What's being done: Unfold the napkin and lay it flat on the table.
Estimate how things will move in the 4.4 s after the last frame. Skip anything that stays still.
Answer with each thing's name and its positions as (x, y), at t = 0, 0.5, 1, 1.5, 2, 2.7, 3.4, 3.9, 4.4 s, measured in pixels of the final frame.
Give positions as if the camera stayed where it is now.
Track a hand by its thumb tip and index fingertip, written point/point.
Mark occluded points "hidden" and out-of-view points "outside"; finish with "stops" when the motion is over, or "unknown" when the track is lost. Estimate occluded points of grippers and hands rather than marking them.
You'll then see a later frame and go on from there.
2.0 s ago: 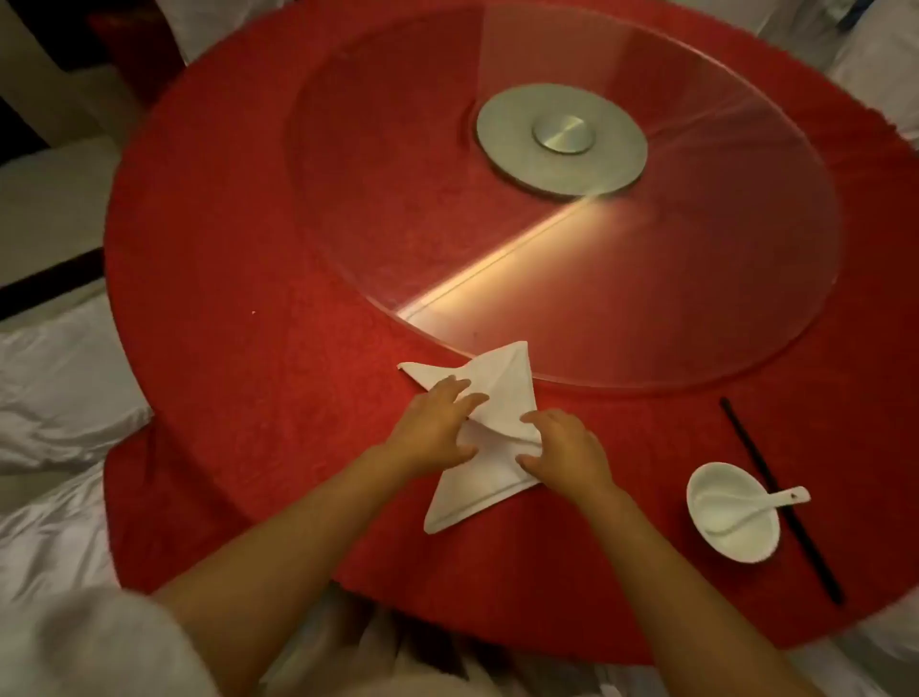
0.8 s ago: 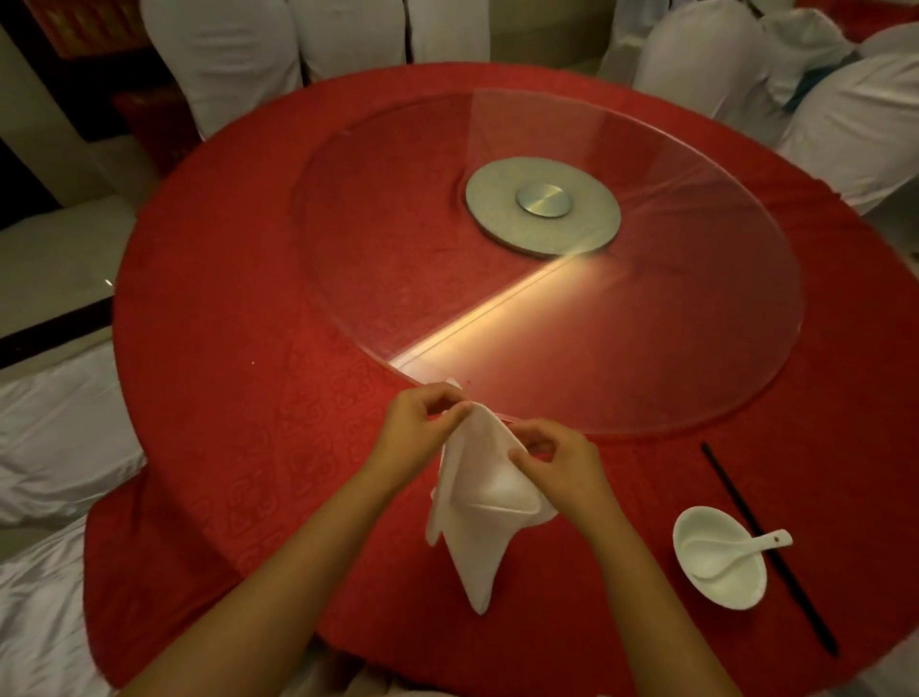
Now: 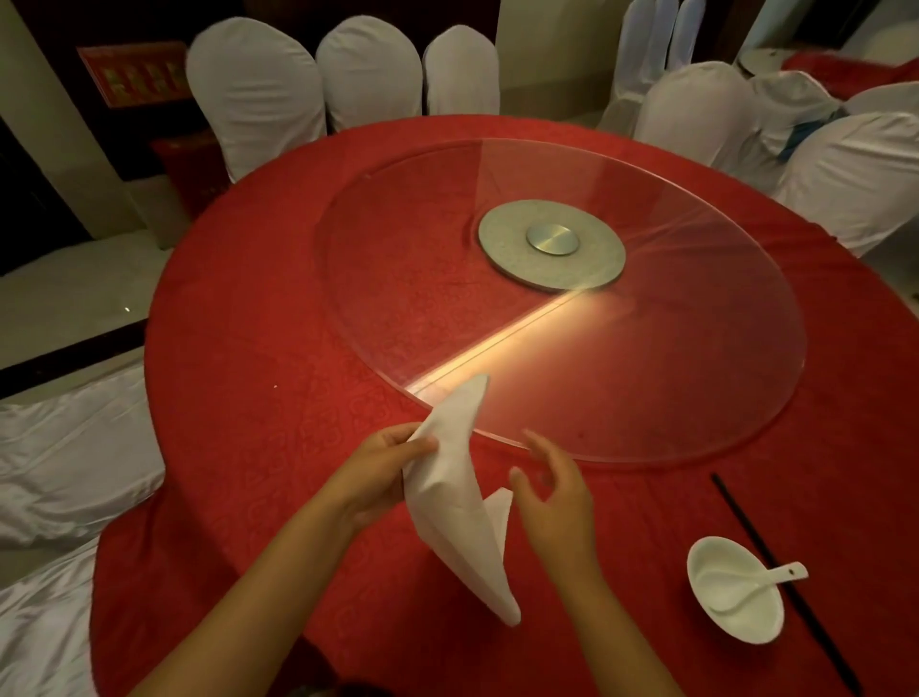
white cloth napkin: (457, 500) (437, 513) (464, 520) (457, 525) (464, 528) (495, 489) (477, 483) (479, 442) (533, 216)
left hand: (440, 444)/(456, 436) (413, 470)/(429, 467) (436, 414)/(439, 425) (443, 425)/(451, 429) (463, 438)/(461, 446) (492, 400)/(479, 413) (440, 367)/(423, 395) (407, 304)/(412, 306) outside/(441, 5)
right hand: (513, 468)/(518, 428) (475, 458)/(462, 437) (459, 441)/(451, 447) (474, 440)/(466, 421) (502, 444)/(509, 429) (557, 375)/(561, 357) (578, 415)/(582, 414) (612, 351)/(606, 348) (753, 40)/(751, 55)

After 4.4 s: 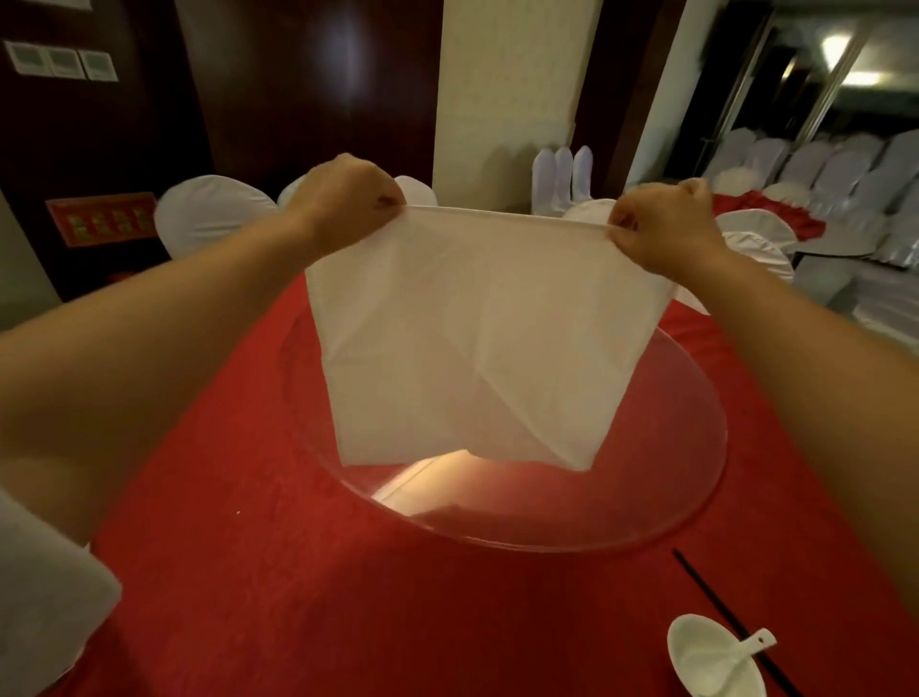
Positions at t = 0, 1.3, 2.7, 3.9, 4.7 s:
white cloth napkin: (481, 336) (457, 574) (454, 640) (459, 632) (459, 632)
left hand: (392, 196)/(399, 199) outside outside/(386, 694) (452, 637)/(456, 590) (388, 560)/(369, 523)
right hand: (613, 219)/(615, 226) outside outside (467, 625)/(483, 603) (556, 601)/(594, 579)

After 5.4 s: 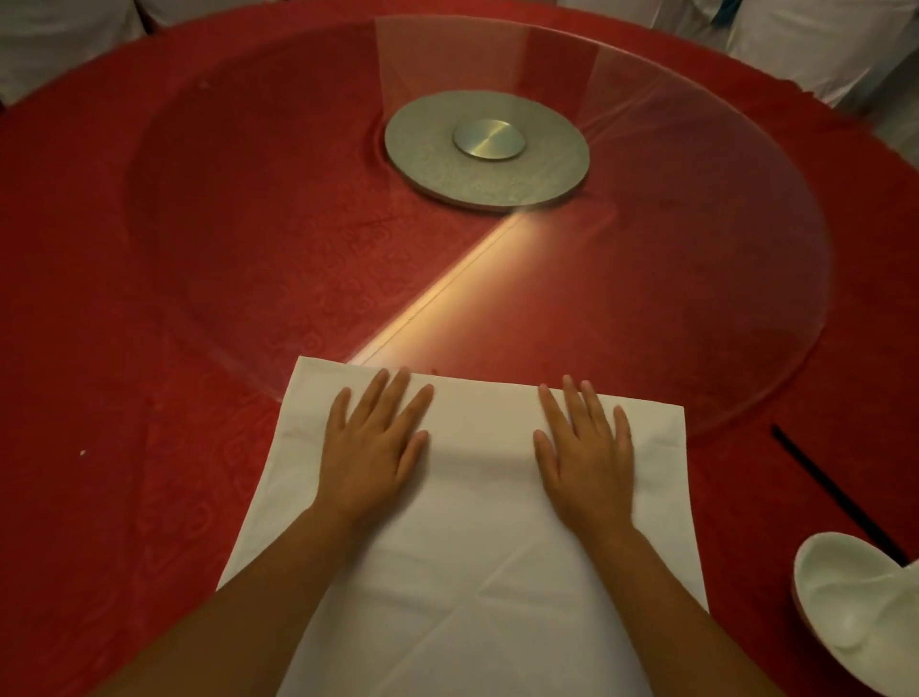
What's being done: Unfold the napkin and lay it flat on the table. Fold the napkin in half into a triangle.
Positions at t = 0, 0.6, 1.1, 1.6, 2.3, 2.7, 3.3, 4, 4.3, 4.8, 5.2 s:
white cloth napkin: (480, 583) (480, 583) (480, 583) (480, 583) (429, 623) (455, 618) (418, 544) (408, 527) (392, 516) (387, 513) (417, 573)
left hand: (422, 427)/(426, 385) (352, 390)/(317, 346) (576, 681)/(553, 586) outside outside outside (308, 494)/(321, 494) (269, 440)/(268, 425) (352, 502)/(323, 431) (469, 602)/(453, 531) outside/(472, 624)
right hand: (540, 428)/(547, 389) (608, 419)/(634, 378) outside/(700, 691) outside outside (555, 601)/(550, 611) (343, 380)/(340, 392) (324, 347)/(325, 331) (477, 418)/(523, 386) (570, 467)/(573, 472) (632, 675)/(635, 694)

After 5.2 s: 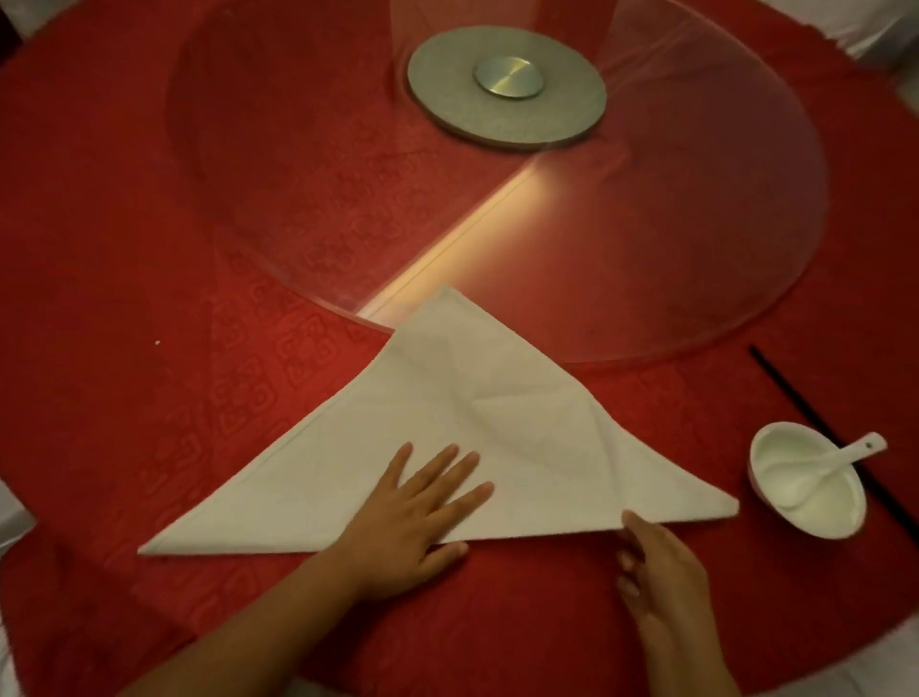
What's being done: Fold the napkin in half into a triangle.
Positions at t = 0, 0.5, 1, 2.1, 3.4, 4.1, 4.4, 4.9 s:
white cloth napkin: (442, 446) (471, 475) (471, 475) (471, 475) (471, 475) (471, 475) (466, 483) (463, 517)
left hand: (468, 541)/(488, 480) (477, 494)/(474, 437) (497, 504)/(472, 438) (538, 521)/(526, 456) (242, 483)/(244, 430) (416, 581)/(419, 498) (401, 562)/(394, 554) (377, 611)/(377, 598)
right hand: (613, 518)/(615, 528) (529, 522)/(561, 470) (622, 544)/(654, 498) (681, 560)/(713, 517) (459, 507)/(473, 451) (475, 589)/(482, 540) (508, 570)/(519, 576) (523, 625)/(530, 630)

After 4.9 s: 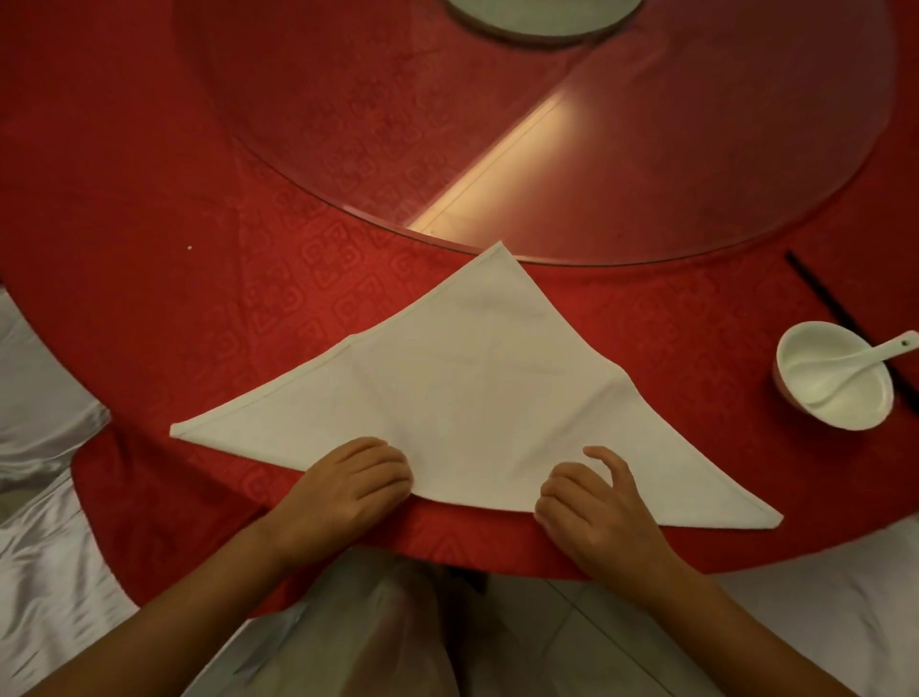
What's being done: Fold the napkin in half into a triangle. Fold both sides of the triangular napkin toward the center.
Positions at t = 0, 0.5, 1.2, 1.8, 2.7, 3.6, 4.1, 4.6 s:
white cloth napkin: (485, 410) (476, 430) (476, 430) (458, 414) (513, 442) (442, 416) stops
left hand: (407, 482)/(407, 475) (465, 425)/(445, 368) (457, 409)/(427, 347) (601, 466)/(606, 411) (596, 471)/(593, 405) (505, 487)/(503, 427) (503, 489)/(507, 440) (514, 501)/(518, 447)
right hand: (541, 500)/(548, 505) (462, 394)/(451, 341) (573, 358)/(593, 310) (743, 548)/(765, 545) (838, 571)/(840, 544) (530, 274)/(531, 288) (543, 293)/(551, 280) (504, 371)/(518, 315)

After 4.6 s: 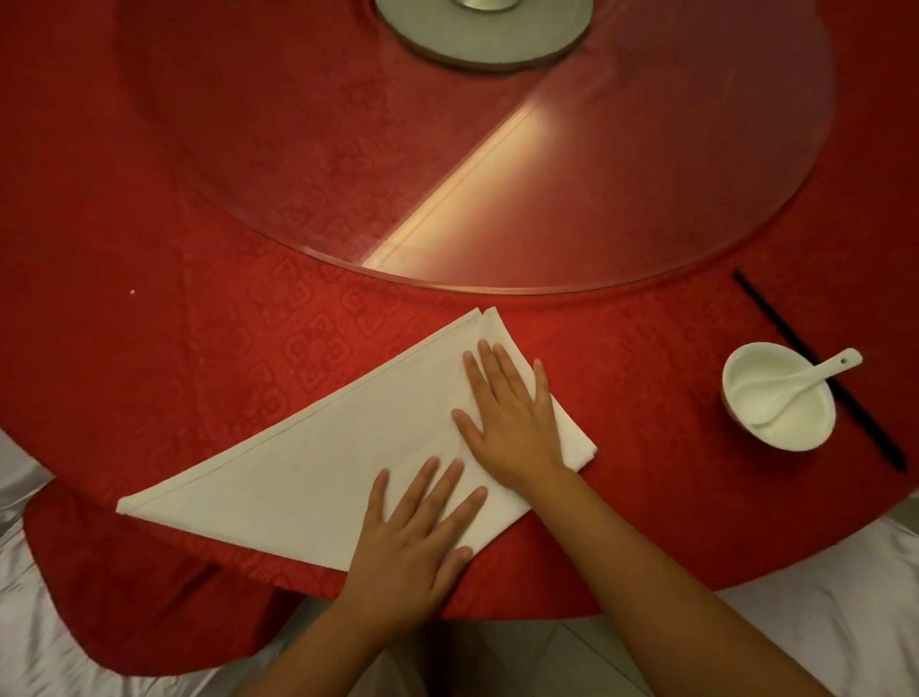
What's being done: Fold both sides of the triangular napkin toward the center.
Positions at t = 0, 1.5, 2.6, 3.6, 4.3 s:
white cloth napkin: (395, 454) (395, 454) (422, 439) (455, 448) (459, 438)
left hand: (469, 540)/(475, 482) (450, 621)/(467, 553) (169, 502)/(137, 488) (366, 383)/(387, 360) (428, 475)/(416, 420)
right hand: (457, 406)/(470, 348) (508, 452)/(529, 394) (510, 452)/(532, 395) (467, 353)/(458, 365) (480, 321)/(483, 304)

